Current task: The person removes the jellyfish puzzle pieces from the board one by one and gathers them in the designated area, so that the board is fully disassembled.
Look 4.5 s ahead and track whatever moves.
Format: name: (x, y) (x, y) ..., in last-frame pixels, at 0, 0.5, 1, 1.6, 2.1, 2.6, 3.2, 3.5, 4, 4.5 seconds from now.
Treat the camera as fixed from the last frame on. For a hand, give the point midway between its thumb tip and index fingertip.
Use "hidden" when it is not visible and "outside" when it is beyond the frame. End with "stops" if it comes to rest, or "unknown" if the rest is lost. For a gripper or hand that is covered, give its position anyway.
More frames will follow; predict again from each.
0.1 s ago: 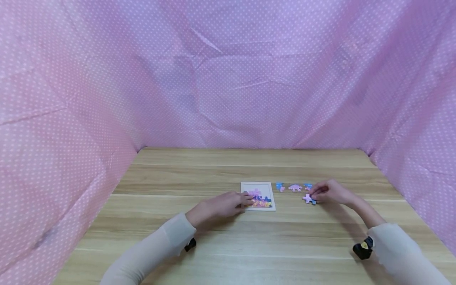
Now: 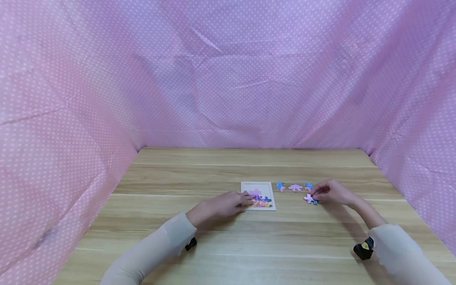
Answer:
right hand: (312, 199) (314, 200) (314, 200) (314, 192) (299, 185) (281, 185) (260, 188) (255, 191) (254, 199) (253, 197)

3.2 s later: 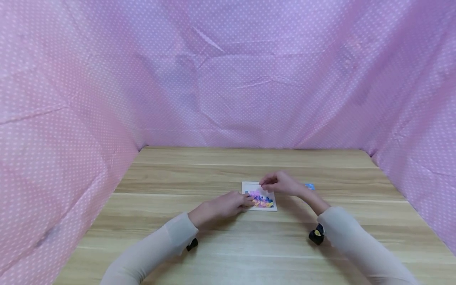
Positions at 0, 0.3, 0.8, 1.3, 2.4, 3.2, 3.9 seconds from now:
pink and purple puzzle piece: (259, 196) (259, 196) (257, 196) (256, 194) (265, 187) (289, 188) (298, 198)
right hand: (261, 188) (256, 192) (255, 199) (254, 197) (263, 186) (288, 186) (299, 197)

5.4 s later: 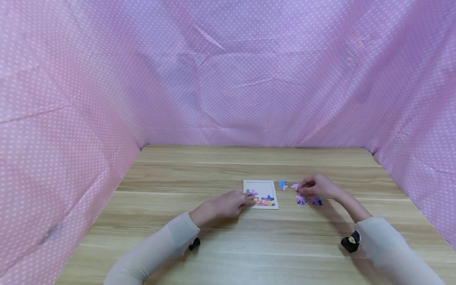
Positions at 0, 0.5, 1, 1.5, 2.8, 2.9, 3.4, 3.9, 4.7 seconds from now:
right hand: (299, 193) (286, 189) (270, 187) (257, 188) (249, 195) stops

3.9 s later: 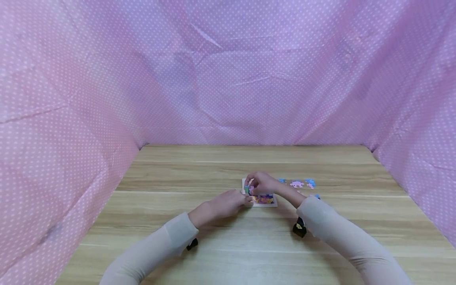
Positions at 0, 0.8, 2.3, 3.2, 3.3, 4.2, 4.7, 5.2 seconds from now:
green and pink puzzle piece: (249, 189) (250, 189) (282, 187) (284, 195) stops
right hand: (248, 192) (249, 191) (282, 189) (283, 196) (284, 196) (272, 192) (266, 196) (264, 201)

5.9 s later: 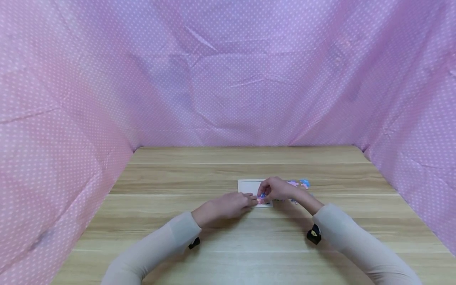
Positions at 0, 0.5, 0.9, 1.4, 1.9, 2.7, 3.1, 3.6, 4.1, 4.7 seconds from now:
yellow and blue corner puzzle piece: (264, 199) (265, 197) (267, 196) (272, 197) (283, 199) (306, 209) (314, 213) stops
left hand: (255, 207) (255, 207) (253, 207) (252, 207) (251, 206) (247, 208) stops
right hand: (260, 202) (260, 201) (262, 198) (270, 195) (281, 196) (305, 205) (313, 210) (313, 212) (312, 211) (306, 201)

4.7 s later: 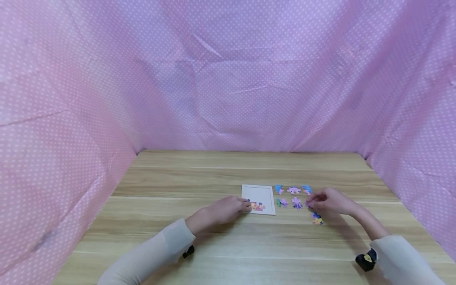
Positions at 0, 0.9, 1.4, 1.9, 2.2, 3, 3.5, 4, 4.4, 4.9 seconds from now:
pink and orange edge puzzle piece: (258, 207) (258, 207) (258, 207) (258, 207) (257, 205) (260, 204) (267, 204) (278, 206) (291, 215) (297, 218)
right hand: (308, 206) (281, 199) (266, 200) (258, 204) (256, 207) (260, 205) (268, 203) (278, 204) (289, 211) (293, 217)

